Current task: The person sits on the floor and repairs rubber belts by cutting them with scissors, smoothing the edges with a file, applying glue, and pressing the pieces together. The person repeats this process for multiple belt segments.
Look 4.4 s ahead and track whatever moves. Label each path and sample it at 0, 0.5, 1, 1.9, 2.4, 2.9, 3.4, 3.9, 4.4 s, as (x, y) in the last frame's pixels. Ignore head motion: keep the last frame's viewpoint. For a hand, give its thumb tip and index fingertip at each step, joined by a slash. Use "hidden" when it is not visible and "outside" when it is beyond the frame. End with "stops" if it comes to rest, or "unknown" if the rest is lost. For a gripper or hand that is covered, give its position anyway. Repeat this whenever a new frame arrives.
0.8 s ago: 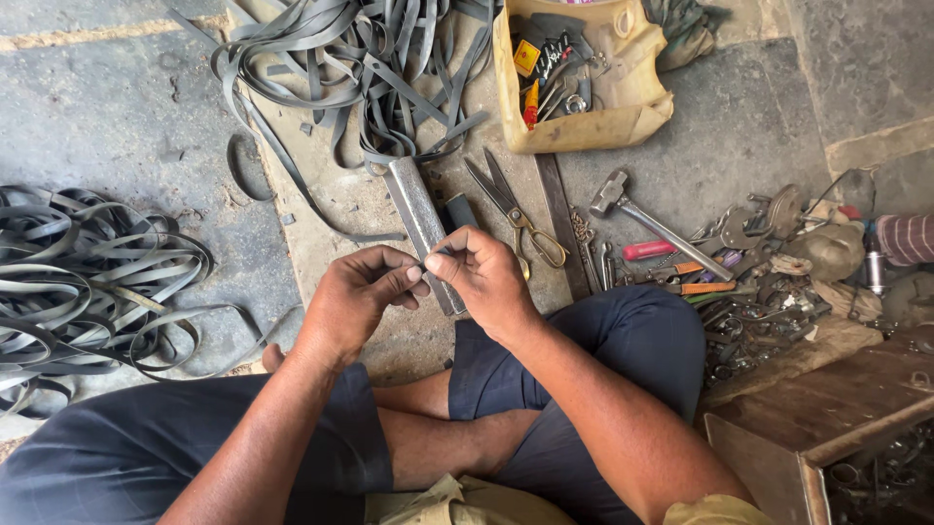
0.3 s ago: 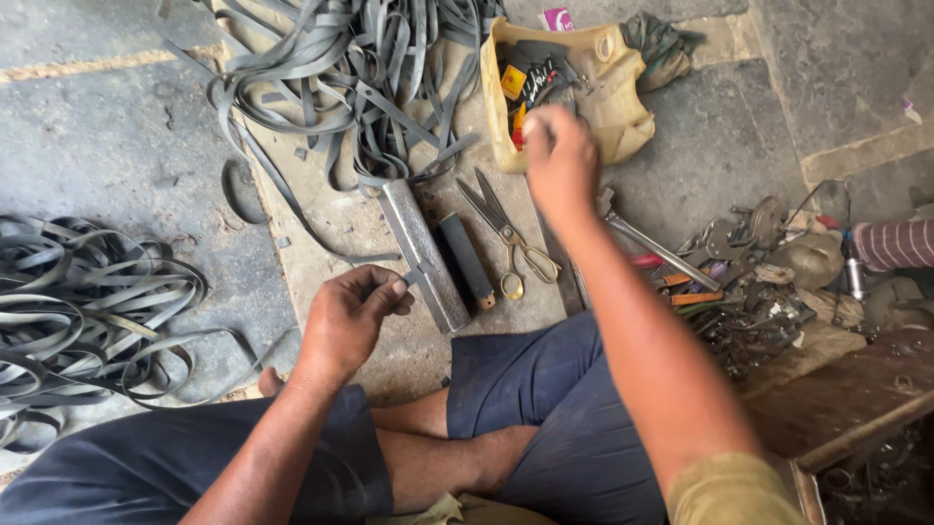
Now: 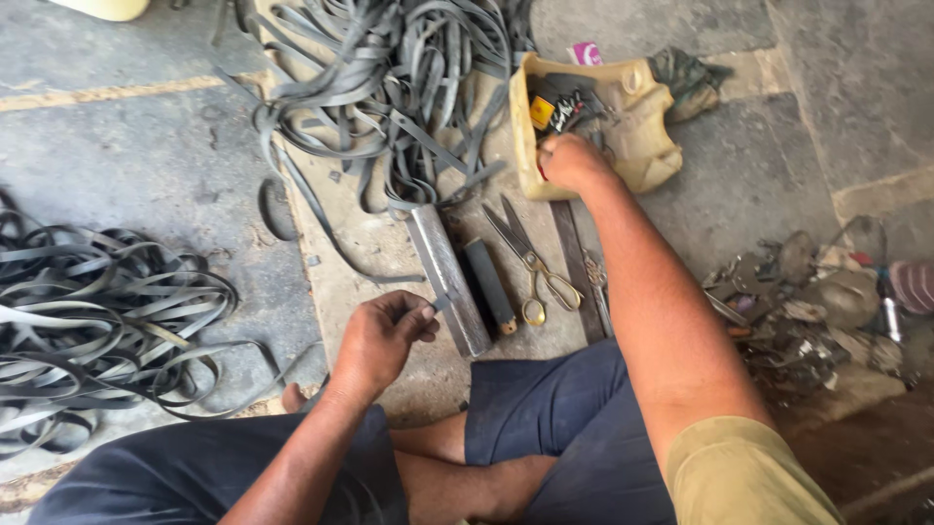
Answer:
red and yellow glue tube: (541, 163) (509, 213) (455, 305) (443, 305) (444, 301) (455, 305) (513, 247) (500, 255) (492, 264)
gray rubber belt strip: (439, 303) (435, 288) hidden hidden hidden hidden hidden (449, 284) (453, 288)
left hand: (429, 309)/(432, 318) (426, 293)/(432, 300) (426, 291)/(433, 297) (411, 290)/(414, 295) (417, 288)/(422, 297) (438, 282)/(445, 281) (430, 270)/(430, 277) (438, 293)/(437, 302) (445, 293)/(443, 302)
right hand: (535, 151)/(540, 147) (511, 222)/(528, 194) (494, 286)/(489, 268) (487, 302)/(483, 294) (545, 238)/(541, 219) (455, 321)/(452, 286) (515, 245)/(517, 242) (497, 253)/(505, 243) (491, 264)/(503, 248)

